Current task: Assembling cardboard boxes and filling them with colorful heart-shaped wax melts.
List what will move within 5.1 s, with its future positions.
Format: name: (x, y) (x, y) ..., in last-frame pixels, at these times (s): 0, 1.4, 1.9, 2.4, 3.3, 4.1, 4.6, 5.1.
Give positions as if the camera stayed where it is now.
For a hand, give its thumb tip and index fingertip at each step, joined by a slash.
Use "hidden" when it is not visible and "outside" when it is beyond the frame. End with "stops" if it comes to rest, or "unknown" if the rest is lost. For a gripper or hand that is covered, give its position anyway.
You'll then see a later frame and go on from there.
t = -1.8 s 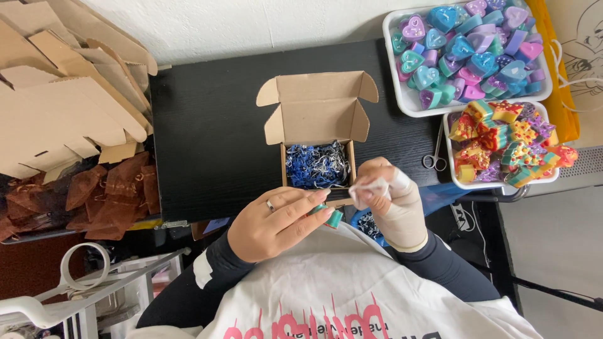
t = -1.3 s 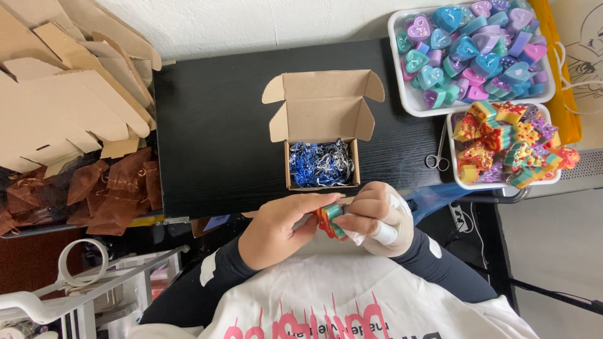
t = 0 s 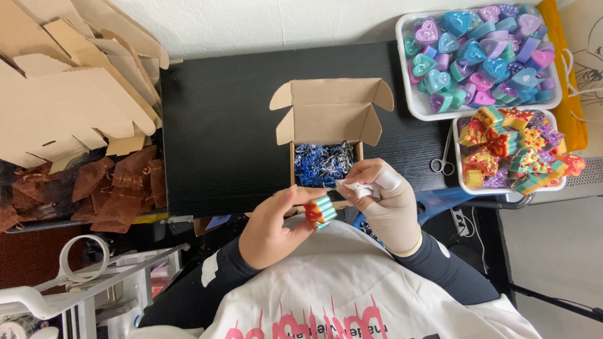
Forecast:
red and yellow striped star-like wax melt: (319, 213) (250, 168) stops
yellow and red heart wax melt: hidden (531, 186) (394, 218) (319, 202) (324, 197) (326, 189) (322, 192) (309, 185)
crumpled white wipe: (358, 191) (542, 213) (440, 212) (366, 210) (344, 227) (340, 219) (354, 193) (320, 192)
left hand: (320, 222)/(295, 187) (219, 170)/(249, 132) (334, 227)/(339, 190) (325, 229)/(327, 188) (323, 215)/(332, 175) (317, 214)/(329, 169) (330, 208)/(331, 174) (307, 196)/(311, 175)
right hand: (347, 193)/(353, 184) (534, 188)/(545, 191) (396, 219)/(405, 229) (362, 222)/(373, 212) (321, 228)/(332, 226) (326, 211)/(325, 205) (338, 190)/(344, 185) (319, 197)/(313, 171)

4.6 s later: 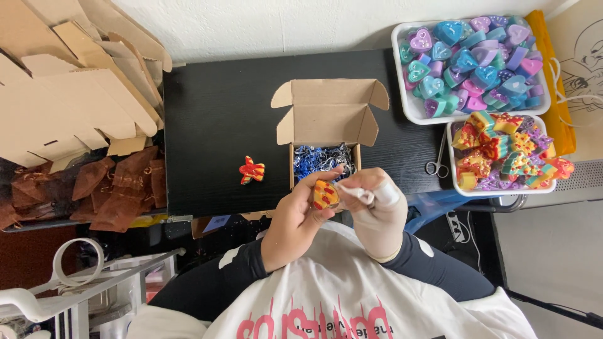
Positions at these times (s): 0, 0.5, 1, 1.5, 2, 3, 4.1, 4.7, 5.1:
yellow and red heart wax melt: (325, 194) (312, 187) (278, 191) (265, 208) (275, 191) (292, 187) stops
crumpled white wipe: (358, 194) (326, 192) (412, 174) (395, 159) (419, 132) (449, 137) stops
brown organza drawstring pouch: hidden hidden hidden hidden hidden hidden hidden (115, 204) (242, 239)
left hand: (334, 208)/(335, 175) (311, 197)/(315, 177) (278, 201)/(279, 174) (268, 215)/(267, 196) (273, 200)/(272, 182) (168, 184)/(157, 193) (142, 222)/(114, 206) (112, 211)/(98, 214) (246, 240)/(232, 230)
right hand: (342, 192)/(348, 186) (323, 198)/(318, 171) (409, 174)/(422, 168) (389, 182)/(388, 162) (416, 146)/(426, 123) (387, 159)/(385, 156) (387, 161)/(385, 155) (419, 175)/(417, 169) (301, 249)/(300, 239)

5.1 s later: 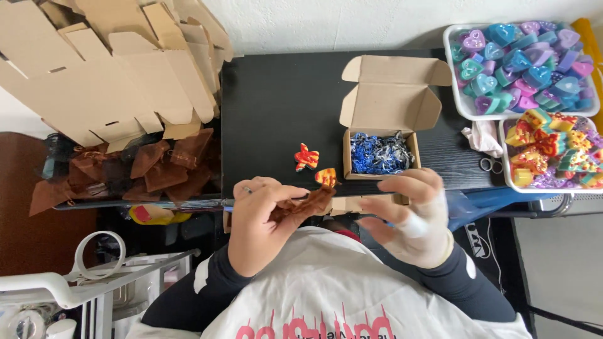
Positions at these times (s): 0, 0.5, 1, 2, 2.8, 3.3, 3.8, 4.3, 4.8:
yellow and red heart wax melt: (326, 177) (326, 177) (326, 177) (334, 174) (387, 200) (358, 203) (342, 192) (342, 193) (352, 198)
brown organza drawstring pouch: (306, 204) (349, 199) (353, 212) (304, 201) (358, 197) (367, 203) (353, 192) (352, 187) (362, 198)
brown organza drawstring pouch: hidden hidden hidden (276, 174) (322, 163) (337, 171) hidden hidden hidden
left hand: (307, 207)/(300, 193) (346, 206)/(348, 192) (384, 247)/(389, 180) (311, 211)/(308, 187) (356, 210)/(364, 177) (371, 217)/(369, 184) (369, 203)/(358, 171) (372, 198)/(352, 162) (344, 173)/(365, 173)
right hand: (360, 218)/(368, 203) (365, 213)/(380, 211) (373, 233)/(374, 225) (343, 184)/(336, 157) (396, 219)/(394, 187) (380, 216)/(379, 185) (360, 219)/(369, 182) (357, 212)/(357, 187) (380, 172)/(375, 174)

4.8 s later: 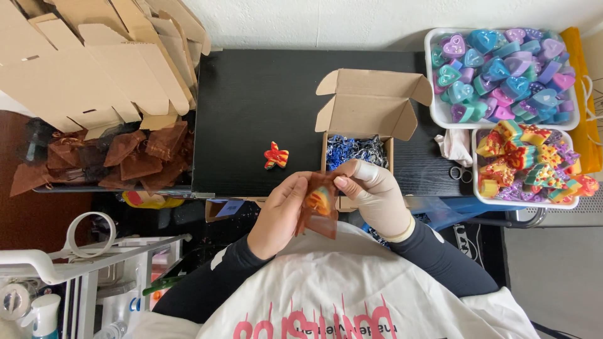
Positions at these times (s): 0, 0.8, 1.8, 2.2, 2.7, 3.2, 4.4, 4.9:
yellow and red heart wax melt: (319, 201) (326, 206) (344, 209) (351, 209) (345, 210) (364, 168) (341, 155) (345, 153)
brown organza drawstring pouch: (318, 204) (326, 196) (345, 201) (351, 202) (345, 206) (363, 166) (341, 154) (339, 152)
brown organza drawstring pouch: hidden hidden (302, 156) hidden hidden hidden (256, 168) (206, 173)
left hand: (301, 179)/(326, 179) (311, 176)/(311, 177) (314, 184)/(308, 185) (343, 236)/(358, 186) (346, 220)/(335, 161) (339, 197)/(327, 154) (288, 188)/(290, 175) (284, 176)/(261, 144)
right hand: (338, 179)/(334, 182) (346, 177)/(338, 175) (384, 157)/(370, 163) (392, 146)/(376, 154) (358, 196)/(355, 175) (370, 162)/(380, 155) (344, 167)/(345, 142) (343, 170)/(348, 141)

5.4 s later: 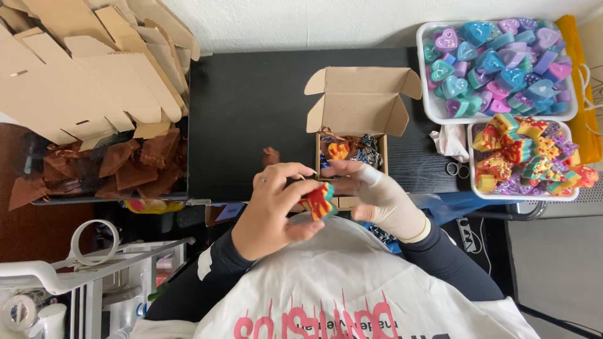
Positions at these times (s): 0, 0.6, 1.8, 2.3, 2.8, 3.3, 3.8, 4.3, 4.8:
red and yellow striped star-like wax melt: (318, 201) (372, 206) (343, 237) (351, 223) (357, 218) (343, 209) (341, 197) (327, 204) (329, 203)
brown organza drawstring pouch: (271, 157) (293, 189) (302, 232) (308, 224) (314, 219) (321, 215) (325, 210) (312, 207) (311, 204)
left hand: (321, 220)/(313, 181) (255, 218)/(293, 178) (285, 192)/(296, 182) (293, 197)/(307, 199) (315, 231)/(322, 171) (324, 230)/(332, 177) (328, 219)/(340, 180) (334, 229)/(310, 155) (334, 235)/(305, 156)
right hand: (347, 209)/(335, 164) (387, 232)/(356, 189) (354, 273)/(324, 226) (359, 262)/(332, 216) (369, 258)/(343, 209) (348, 239)/(340, 193) (339, 228)/(341, 180) (329, 237)/(327, 187) (332, 237)/(325, 190)

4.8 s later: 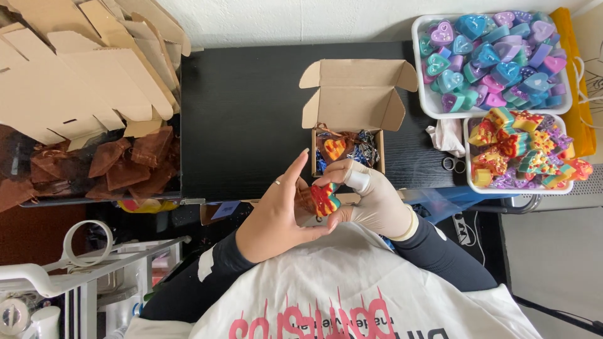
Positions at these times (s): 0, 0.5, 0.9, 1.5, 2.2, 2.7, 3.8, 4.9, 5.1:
red and yellow striped star-like wax melt: (324, 199) (355, 181) (338, 189) (339, 214) (348, 201) (343, 211) (330, 205) (316, 198) (310, 195)
brown organza drawstring pouch: (306, 200) (306, 204) (306, 216) (301, 198) (306, 219) (296, 222) (308, 209) (306, 204) (302, 202)
left hand: (329, 231)/(299, 151) (310, 218)/(302, 158) (313, 234)/(309, 157) (298, 186)/(306, 155) (301, 193)/(311, 194) (309, 196)/(305, 200) (312, 220)/(314, 169) (330, 221)/(306, 156) (324, 213)/(298, 152)
right hand: (327, 232)/(320, 186) (377, 198)/(352, 162) (349, 219)/(330, 178) (361, 241)/(331, 201) (372, 219)/(343, 186) (369, 223)/(336, 195) (346, 226)/(325, 191) (317, 226)/(315, 182) (313, 221)/(319, 175)

